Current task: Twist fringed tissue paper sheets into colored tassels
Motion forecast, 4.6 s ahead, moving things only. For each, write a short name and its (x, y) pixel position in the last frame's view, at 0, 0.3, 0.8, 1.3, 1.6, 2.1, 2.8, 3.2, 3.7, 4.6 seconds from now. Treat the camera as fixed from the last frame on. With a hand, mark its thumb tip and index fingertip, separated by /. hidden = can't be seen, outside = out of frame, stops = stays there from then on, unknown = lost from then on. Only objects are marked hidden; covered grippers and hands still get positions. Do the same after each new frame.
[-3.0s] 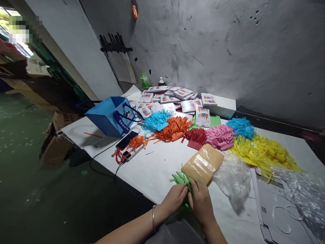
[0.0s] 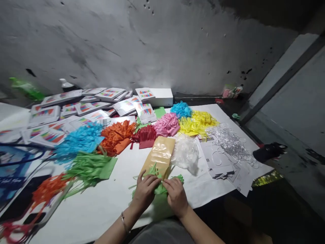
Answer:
green fringed tissue sheets: (161, 183) (151, 185) (143, 198) (144, 198) (147, 196) (147, 198) (150, 200) (147, 202) stops
left hand: (151, 183)/(162, 180) (131, 192)/(142, 187) (149, 215)/(153, 203) (147, 204)/(151, 203) (150, 211)/(151, 200) (149, 202)/(148, 200) (147, 198)/(145, 196) (145, 195)/(143, 193) (145, 195)/(143, 193) (145, 201)/(146, 200)
right hand: (171, 190)/(162, 181) (167, 192)/(158, 188) (157, 207)/(156, 197) (159, 204)/(157, 199) (157, 199)/(158, 198) (154, 198)/(155, 196) (155, 192)/(159, 193) (151, 196)/(150, 192) (147, 211)/(140, 213) (148, 203)/(151, 200)

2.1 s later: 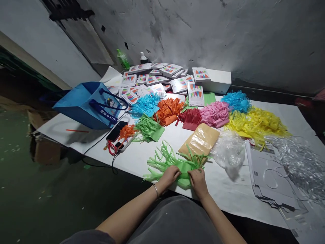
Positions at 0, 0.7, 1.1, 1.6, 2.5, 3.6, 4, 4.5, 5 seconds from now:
left hand: (182, 174)/(180, 172) (180, 170)/(178, 167) (179, 167)/(177, 164) (179, 167)/(177, 164) (178, 171)/(180, 171) (177, 163)/(174, 164) (177, 168)/(180, 165) (176, 171)/(174, 170) (177, 167)/(175, 165)
right hand: (187, 174)/(188, 173) (187, 169)/(190, 171) (184, 170)/(184, 167) (181, 181)/(175, 179) (181, 174)/(183, 173) (188, 166)/(189, 166) (183, 169)/(186, 170) (188, 172)/(188, 172) (183, 171)/(185, 172)

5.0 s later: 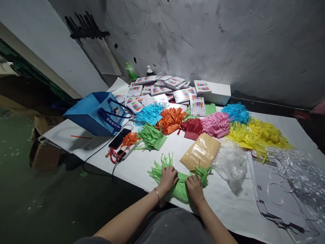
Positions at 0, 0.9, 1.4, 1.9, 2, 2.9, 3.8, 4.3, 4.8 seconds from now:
green fringed tissue sheets: (181, 184) (184, 185) (183, 183) (183, 181) (186, 179) (183, 172) stops
green tissue tassel: hidden hidden hidden hidden (208, 167) (218, 192) (227, 187) (227, 185) (246, 192)
crumpled clear plastic bag: (231, 163) (231, 163) (231, 163) (231, 163) (231, 163) (231, 163) (231, 163) (227, 158) (230, 166)
left hand: (178, 178)/(177, 176) (180, 179)/(179, 180) (184, 182)/(184, 180) (177, 182)/(182, 184) (175, 180)/(181, 181) (234, 197)/(223, 195) (235, 171)/(230, 174) (217, 179)/(218, 176) (242, 193)/(245, 187)
right hand: (185, 182)/(187, 183) (191, 183)/(190, 184) (185, 184)/(185, 184) (193, 170)/(195, 172) (220, 166)/(220, 166) (233, 196)/(228, 189) unknown

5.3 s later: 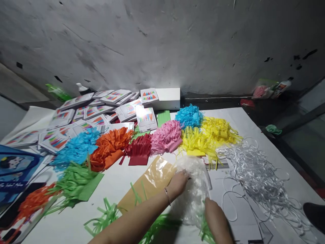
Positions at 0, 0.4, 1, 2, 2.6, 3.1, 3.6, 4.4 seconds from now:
green tissue tassel: (205, 229) (206, 230) (207, 230) outside outside outside outside outside
crumpled clear plastic bag: (192, 188) (190, 186) (191, 186) (191, 198) stops
left hand: (190, 182)/(189, 178) (201, 190)/(199, 186) (200, 188)/(199, 187) outside outside outside outside outside
right hand: (209, 204)/(203, 207) (210, 203)/(204, 205) (209, 204)/(204, 207) outside outside outside outside outside

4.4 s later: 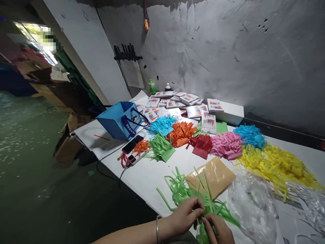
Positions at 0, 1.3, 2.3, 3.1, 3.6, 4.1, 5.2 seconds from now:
green fringed tissue sheets: (190, 198) (192, 203) (194, 204) (194, 205) (194, 205) (192, 206) (193, 209)
green tissue tassel: (204, 230) (150, 173) stops
left hand: (204, 208)/(202, 212) (185, 194)/(185, 185) (190, 204)/(187, 204) (191, 211)/(188, 209) (191, 200)/(189, 195) (185, 195)/(187, 188) (191, 203)/(192, 198)
right hand: (203, 219)/(201, 218) (200, 215)/(195, 214) (197, 210)/(196, 208) (198, 213)/(198, 212) (199, 208)/(199, 205) (197, 210)/(197, 212) (198, 210)/(197, 212)

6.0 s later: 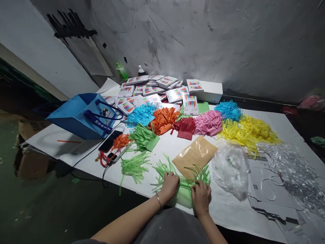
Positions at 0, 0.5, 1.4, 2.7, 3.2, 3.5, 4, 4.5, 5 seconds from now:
green fringed tissue sheets: (185, 188) (184, 187) (186, 187) (191, 178) (191, 161) stops
green tissue tassel: hidden hidden hidden (243, 190) (231, 187) (232, 189) (227, 182) (218, 188) (216, 187)
left hand: (181, 183)/(178, 182) (182, 186)/(182, 187) (183, 184)/(181, 186) (182, 182)/(186, 182) (246, 197)/(233, 197) (241, 186)/(232, 191) (233, 177)/(228, 183) (232, 162)/(230, 162) (233, 165)/(231, 164)
right hand: (194, 186)/(192, 187) (186, 186)/(186, 187) (191, 186)/(190, 186) (269, 195)/(264, 190) (244, 197)/(239, 190) (238, 190)/(235, 183) (230, 185)/(223, 188) (221, 191)/(218, 194) (221, 191)/(218, 194)

